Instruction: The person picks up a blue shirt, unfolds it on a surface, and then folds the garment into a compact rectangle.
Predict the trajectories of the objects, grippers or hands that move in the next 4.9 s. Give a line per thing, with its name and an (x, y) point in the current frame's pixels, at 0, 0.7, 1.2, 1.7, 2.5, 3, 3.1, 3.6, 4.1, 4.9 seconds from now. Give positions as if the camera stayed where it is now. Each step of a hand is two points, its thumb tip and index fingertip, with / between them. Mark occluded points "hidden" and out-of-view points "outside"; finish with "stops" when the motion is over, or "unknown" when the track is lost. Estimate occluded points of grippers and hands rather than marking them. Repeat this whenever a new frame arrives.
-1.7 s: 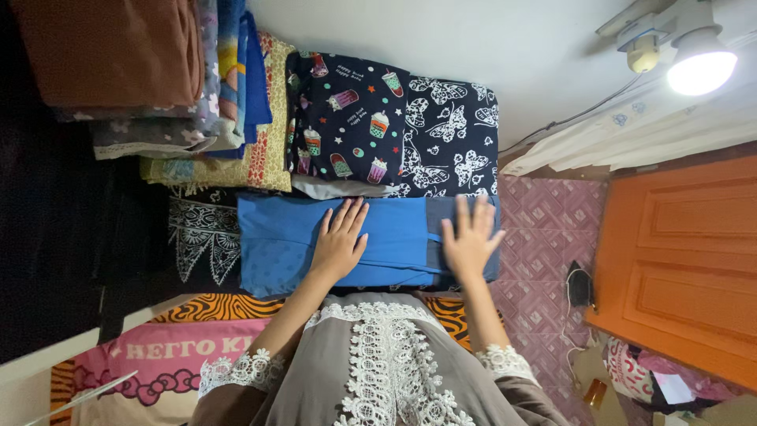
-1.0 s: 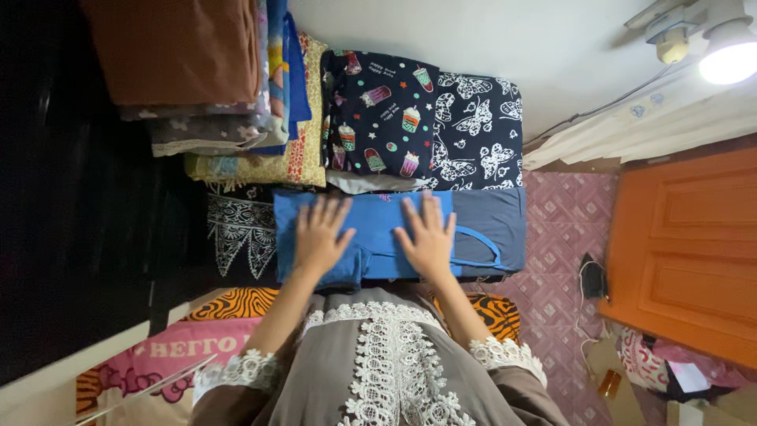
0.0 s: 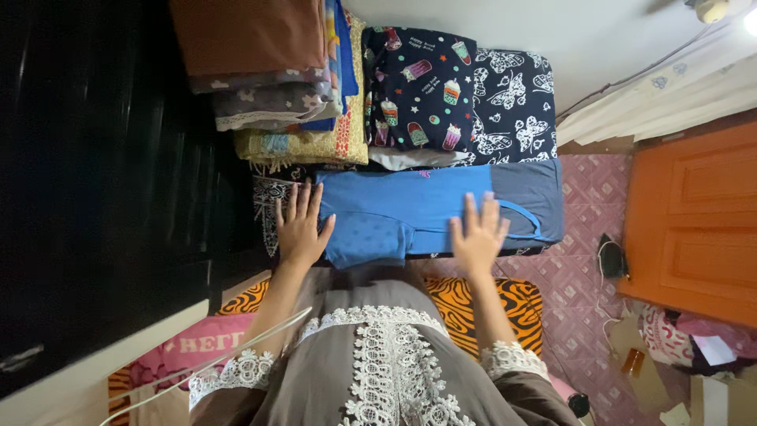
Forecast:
left hand: (334, 216)/(320, 182) (332, 219)/(317, 185) (337, 207)/(325, 188) (344, 209)/(333, 177) (337, 208)/(329, 177) (367, 212)/(360, 184) (381, 226)/(380, 194) (342, 225)/(331, 192) (341, 224)/(330, 189) (342, 213)/(333, 180)
right hand: (453, 218)/(470, 194) (415, 234)/(425, 206) (447, 203)/(475, 187) (417, 205)/(431, 175) (391, 212)/(397, 183) (421, 201)/(446, 179) (384, 223)/(393, 192) (481, 219)/(503, 200) (376, 243)/(381, 210) (422, 224)/(437, 196)

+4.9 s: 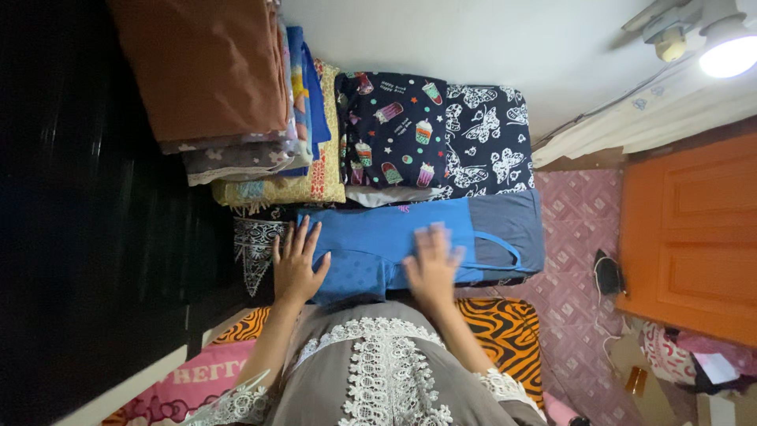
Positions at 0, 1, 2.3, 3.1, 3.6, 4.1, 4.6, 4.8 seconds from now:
left hand: (327, 254)/(317, 222) (393, 257)/(390, 226) (310, 242)/(292, 216) (307, 285)/(318, 275) (329, 255)/(321, 252) (320, 248)/(315, 249) (327, 254)/(320, 247) (347, 264)/(347, 240)
right hand: (409, 260)/(421, 231) (393, 267)/(386, 242) (454, 248)/(465, 221) (380, 273)/(368, 265) (385, 238)/(395, 232) (380, 249)/(387, 233) (374, 260)/(371, 244) (358, 274)/(351, 248)

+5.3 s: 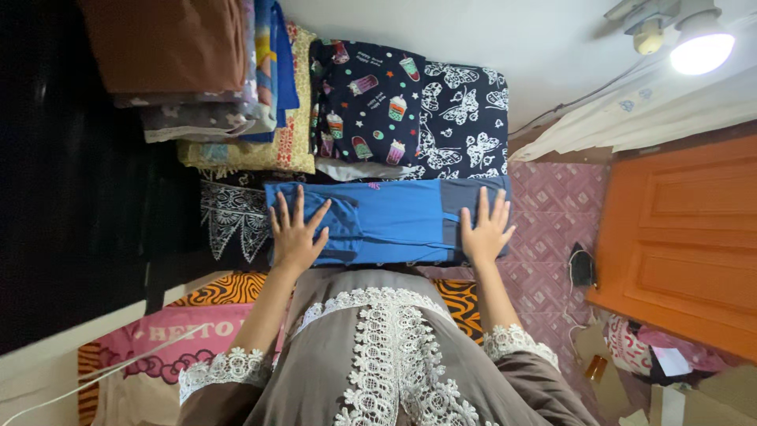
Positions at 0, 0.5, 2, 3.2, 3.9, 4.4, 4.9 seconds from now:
blue and grey shirt: (388, 222) (388, 222) (385, 226) (336, 222) stops
left hand: (327, 229)/(328, 199) (363, 229)/(358, 198) (374, 223)/(373, 204) (322, 218)/(321, 198) (295, 224)/(284, 197) (334, 221)/(322, 191) (315, 210)/(303, 188)
right hand: (462, 211)/(484, 189) (377, 247)/(372, 217) (461, 207)/(458, 198) (352, 218)/(355, 196) (385, 211)/(391, 187) (348, 223)/(353, 191) (380, 208)/(395, 184)

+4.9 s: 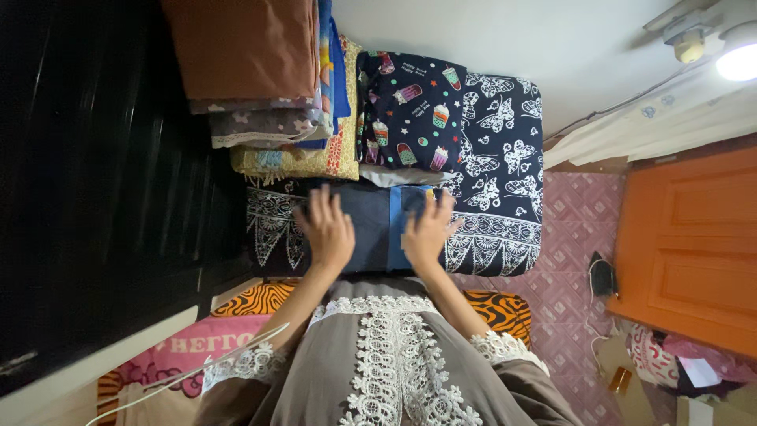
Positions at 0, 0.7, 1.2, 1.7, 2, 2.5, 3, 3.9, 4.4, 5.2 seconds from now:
blue and grey shirt: (374, 228) (374, 228) (374, 228) (367, 227) (367, 231) (378, 231) (492, 218) (494, 231) (486, 232) (482, 230)
left hand: (349, 217)/(337, 195) (330, 226)/(320, 200) (348, 222)/(332, 192) (325, 233)/(301, 211) (332, 229)/(304, 223) (341, 226)/(325, 216) (504, 199)/(529, 164) (473, 272)/(475, 258) (460, 229)/(446, 228) (480, 227)/(478, 195)
right hand: (412, 216)/(428, 193) (425, 213)/(442, 191) (402, 218)/(415, 192) (416, 221)/(432, 204) (413, 217)/(418, 219) (420, 240)/(418, 234) (491, 271)/(484, 260) (530, 262)/(526, 251) (531, 227)/(533, 220) (509, 222)/(520, 196)

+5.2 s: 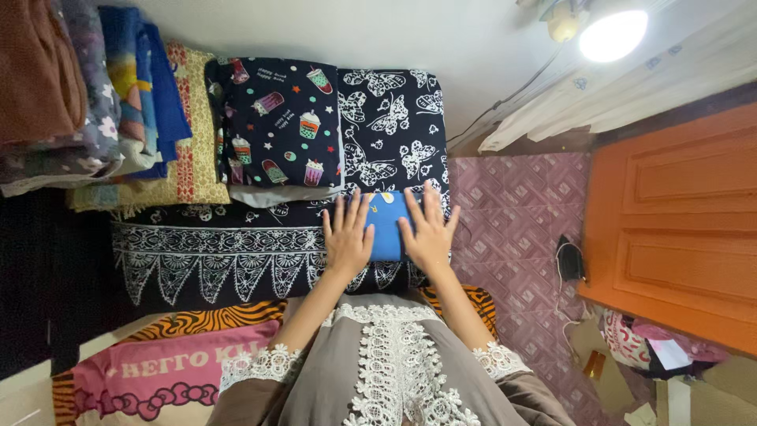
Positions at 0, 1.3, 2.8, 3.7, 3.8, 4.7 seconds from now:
blue and grey shirt: (388, 226) (388, 226) (337, 187) (383, 79) (377, 75) (382, 70)
left hand: (372, 227)/(365, 195) (360, 230)/(351, 203) (309, 204)/(293, 180) (295, 113)/(288, 101) stops
right hand: (402, 219)/(409, 190) (414, 222)/(429, 198) (392, 180)/(381, 169) (381, 65)/(364, 35) (381, 52)/(362, 22) (401, 68)/(402, 59)

